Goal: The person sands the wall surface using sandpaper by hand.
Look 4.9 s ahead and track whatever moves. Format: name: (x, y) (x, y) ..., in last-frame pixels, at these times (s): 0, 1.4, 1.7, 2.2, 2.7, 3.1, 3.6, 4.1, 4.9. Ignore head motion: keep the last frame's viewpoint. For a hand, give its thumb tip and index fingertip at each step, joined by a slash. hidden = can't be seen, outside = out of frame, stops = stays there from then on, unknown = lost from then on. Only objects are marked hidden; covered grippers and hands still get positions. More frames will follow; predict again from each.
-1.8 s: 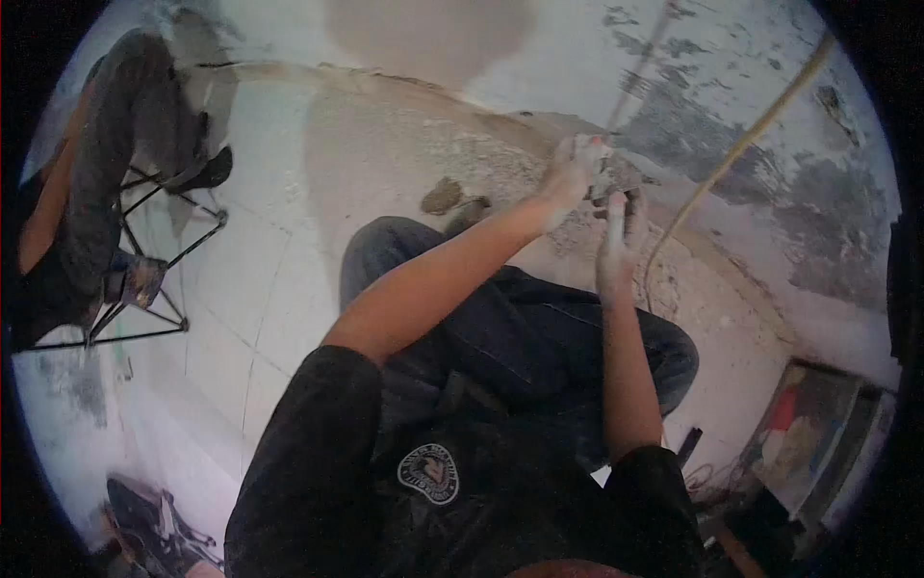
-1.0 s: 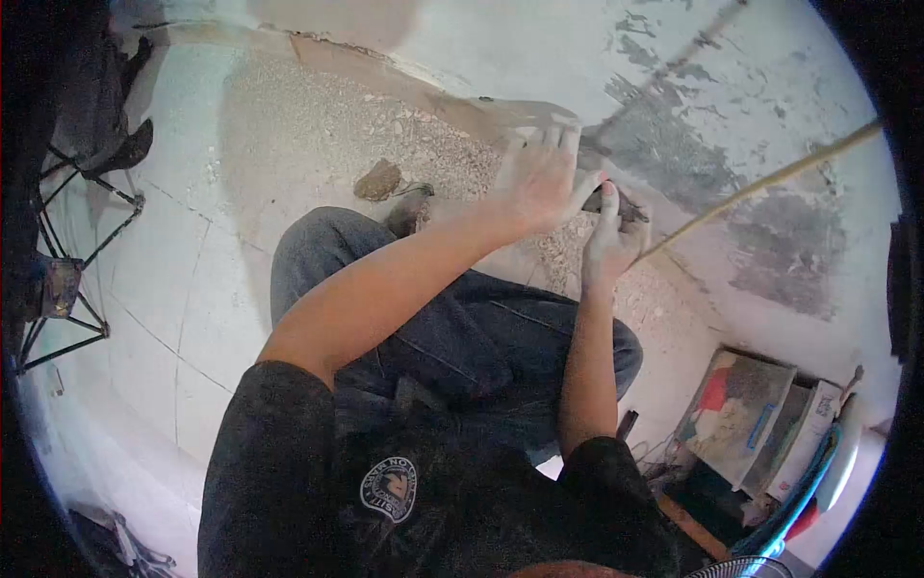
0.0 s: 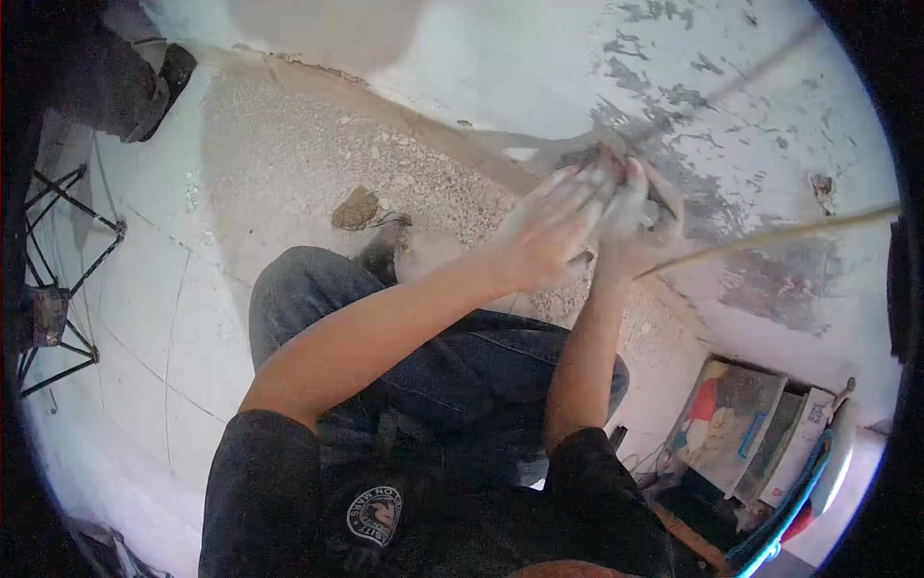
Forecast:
wide dusty scraper with dark handle: (635, 176) (668, 191) (665, 185) (646, 181) (634, 175) (658, 183) (647, 179) stops
left hand: (588, 253)/(613, 190) (582, 280)/(641, 195) (592, 283)/(639, 188) (576, 265)/(630, 185) (568, 262)/(626, 186) (570, 262)/(633, 191) (566, 260)/(625, 187) (573, 265)/(620, 181) (575, 279)/(616, 195)
right hand: (639, 171)/(648, 171) (664, 184)/(675, 186) (665, 183)/(667, 182) (644, 178)/(650, 176) (633, 175)/(635, 175) (654, 177)/(662, 177) (646, 179)/(647, 179) (633, 175)/(637, 175) (642, 173)/(648, 172)

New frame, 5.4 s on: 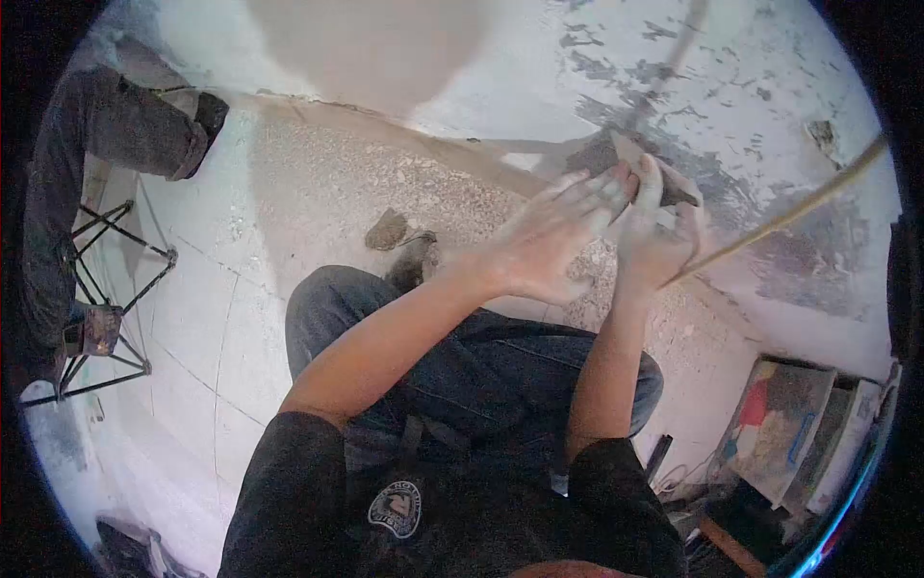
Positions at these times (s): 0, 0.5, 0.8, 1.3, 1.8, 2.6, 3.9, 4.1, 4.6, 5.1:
wide dusty scraper with dark handle: (653, 172) (629, 175) (589, 176) (644, 171) (612, 172) (623, 163) (617, 160) (643, 163) (614, 165) (630, 169)
left hand: (586, 281)/(620, 184) (575, 277)/(599, 188) (570, 281)/(581, 200) (577, 277)/(612, 193) (567, 273)/(589, 194) (588, 261)/(605, 180) (569, 252)/(601, 177) (579, 263)/(617, 180) (564, 261)/(591, 182) (574, 282)/(606, 197)
right hand: (646, 162)/(650, 158) (622, 164)/(632, 160) (580, 171)/(587, 163) (639, 162)/(641, 163) (609, 165)/(610, 162) (628, 154)/(629, 152) (619, 154)/(617, 154) (626, 153)/(627, 153) (621, 159)/(627, 163) (616, 163)/(633, 171)

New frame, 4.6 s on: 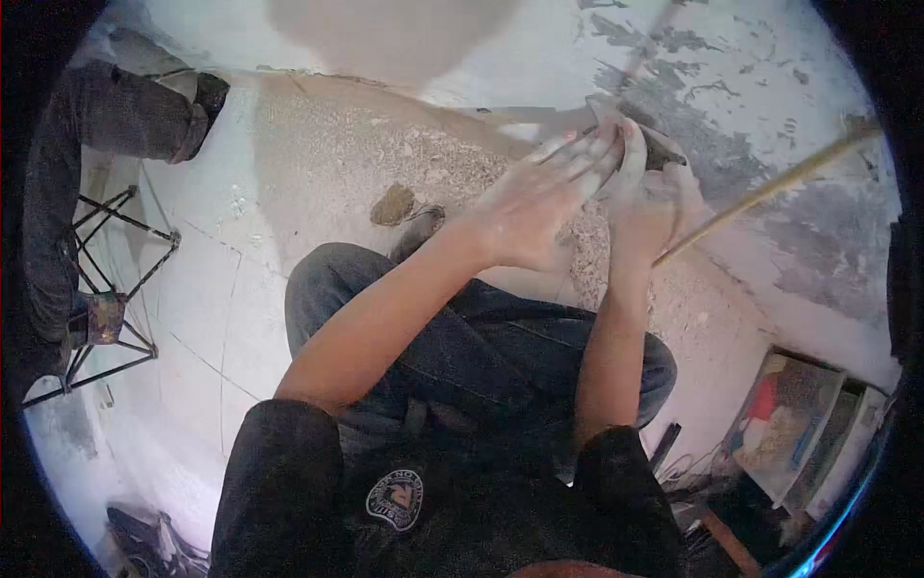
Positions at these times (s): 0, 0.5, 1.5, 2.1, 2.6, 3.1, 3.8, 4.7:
wide dusty scraper with dark handle: (635, 139) (653, 144) (582, 181) (547, 201) (570, 177) (550, 165) stops
left hand: (579, 241)/(611, 157) (590, 264)/(626, 173) (533, 231)/(532, 170) (536, 200)/(529, 177) (559, 188)/(539, 143) (549, 173)/(536, 166) (545, 185)/(533, 177) (553, 186)/(540, 172)
right hand: (643, 132)/(649, 138) (638, 136)/(655, 147) (600, 168)/(601, 174) (563, 241)/(559, 231) (564, 197)/(547, 200) (557, 183)/(548, 178) (557, 189)/(553, 185) (564, 186)/(557, 187)

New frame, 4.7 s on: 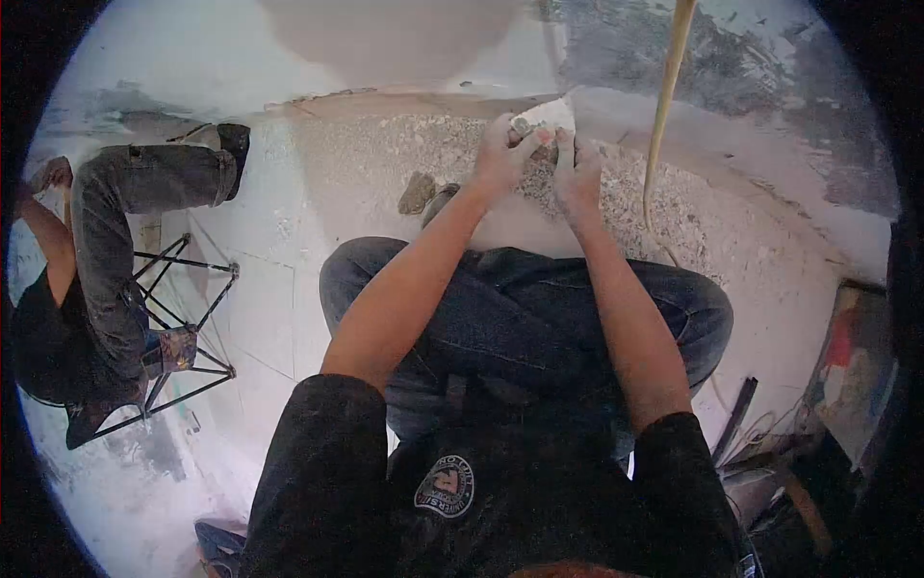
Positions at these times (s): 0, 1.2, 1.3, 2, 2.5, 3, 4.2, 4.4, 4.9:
wide dusty scraper with dark handle: (547, 120) (565, 94) (560, 98) (562, 96) (545, 100) (537, 87) (527, 101) stops
left hand: (549, 136)/(536, 126) (565, 107)/(567, 117) (562, 101)/(565, 112) (566, 108)/(562, 111) (553, 106)/(555, 114) (546, 93)/(551, 97) (533, 101)/(537, 110) (535, 103)/(537, 111) (537, 99)/(539, 101)
right hand: (564, 134)/(560, 137) (566, 121)/(564, 129) (572, 115)/(561, 120) (565, 119)/(557, 133) (561, 117)/(555, 119) (552, 101)/(547, 106) (539, 114)/(540, 118) (545, 113)/(544, 120) (546, 114)/(544, 111)

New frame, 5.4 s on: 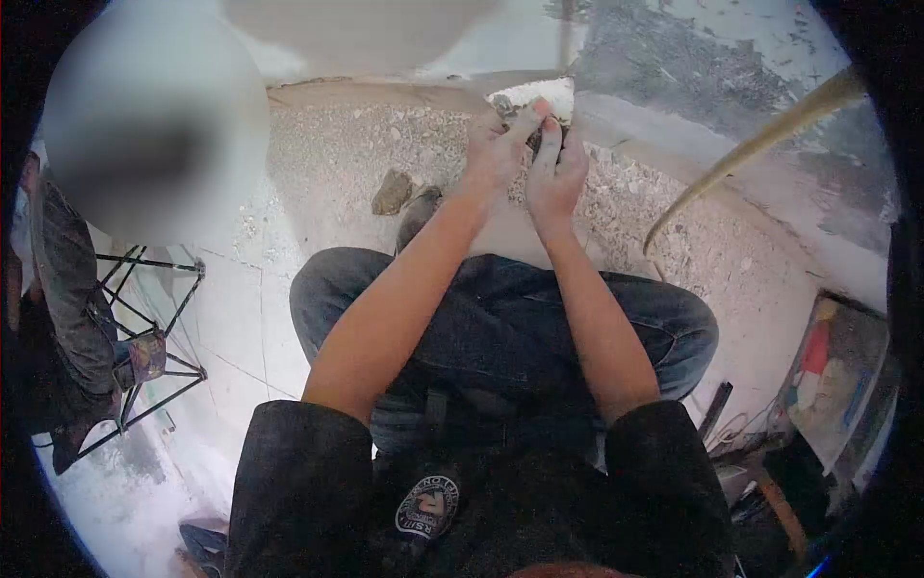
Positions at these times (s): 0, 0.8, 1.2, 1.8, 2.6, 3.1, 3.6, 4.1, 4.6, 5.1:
wide dusty scraper with dark handle: (537, 101) (533, 99) (535, 97) (535, 92) (543, 80) (537, 93) (535, 93) (534, 95) (540, 87) (538, 97)
right hand: (546, 120)/(544, 117) (547, 117)/(543, 119) (549, 117)/(542, 119) (549, 111)/(542, 113) (557, 101)/(551, 108) (554, 110)/(544, 116) (553, 114)/(547, 113) (545, 117)/(539, 117) (556, 105)/(552, 102) (555, 114)/(547, 116)

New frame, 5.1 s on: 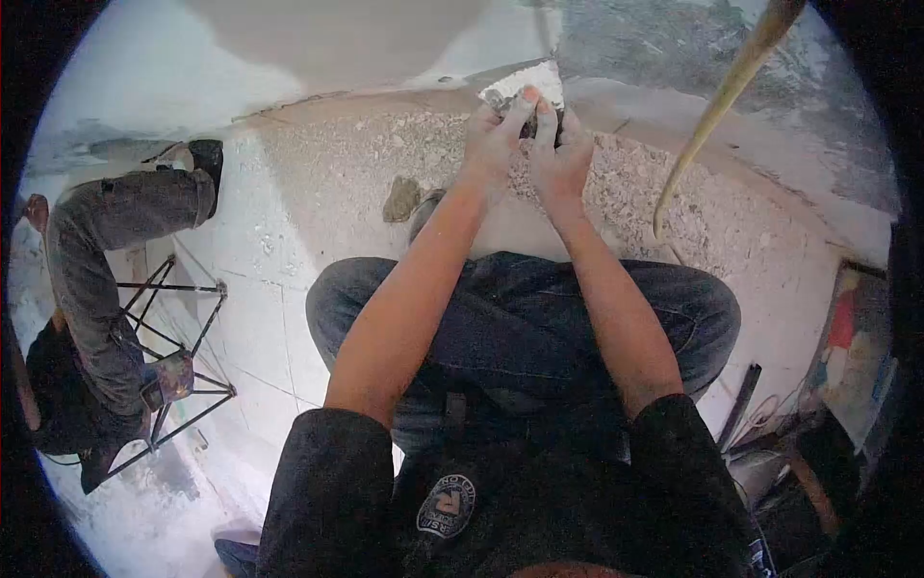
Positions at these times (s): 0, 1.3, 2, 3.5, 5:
wide dusty scraper with dark handle: (527, 88) (528, 64) (523, 80) (521, 87) (527, 87)
left hand: (528, 90)/(538, 96) (529, 70)/(537, 76) (530, 81)/(534, 84) (525, 90)/(535, 98) (525, 90)/(534, 99)
right hand: (546, 103)/(540, 106) (549, 83)/(545, 83) (541, 95)/(536, 102) (538, 103)/(536, 105) (542, 103)/(540, 104)

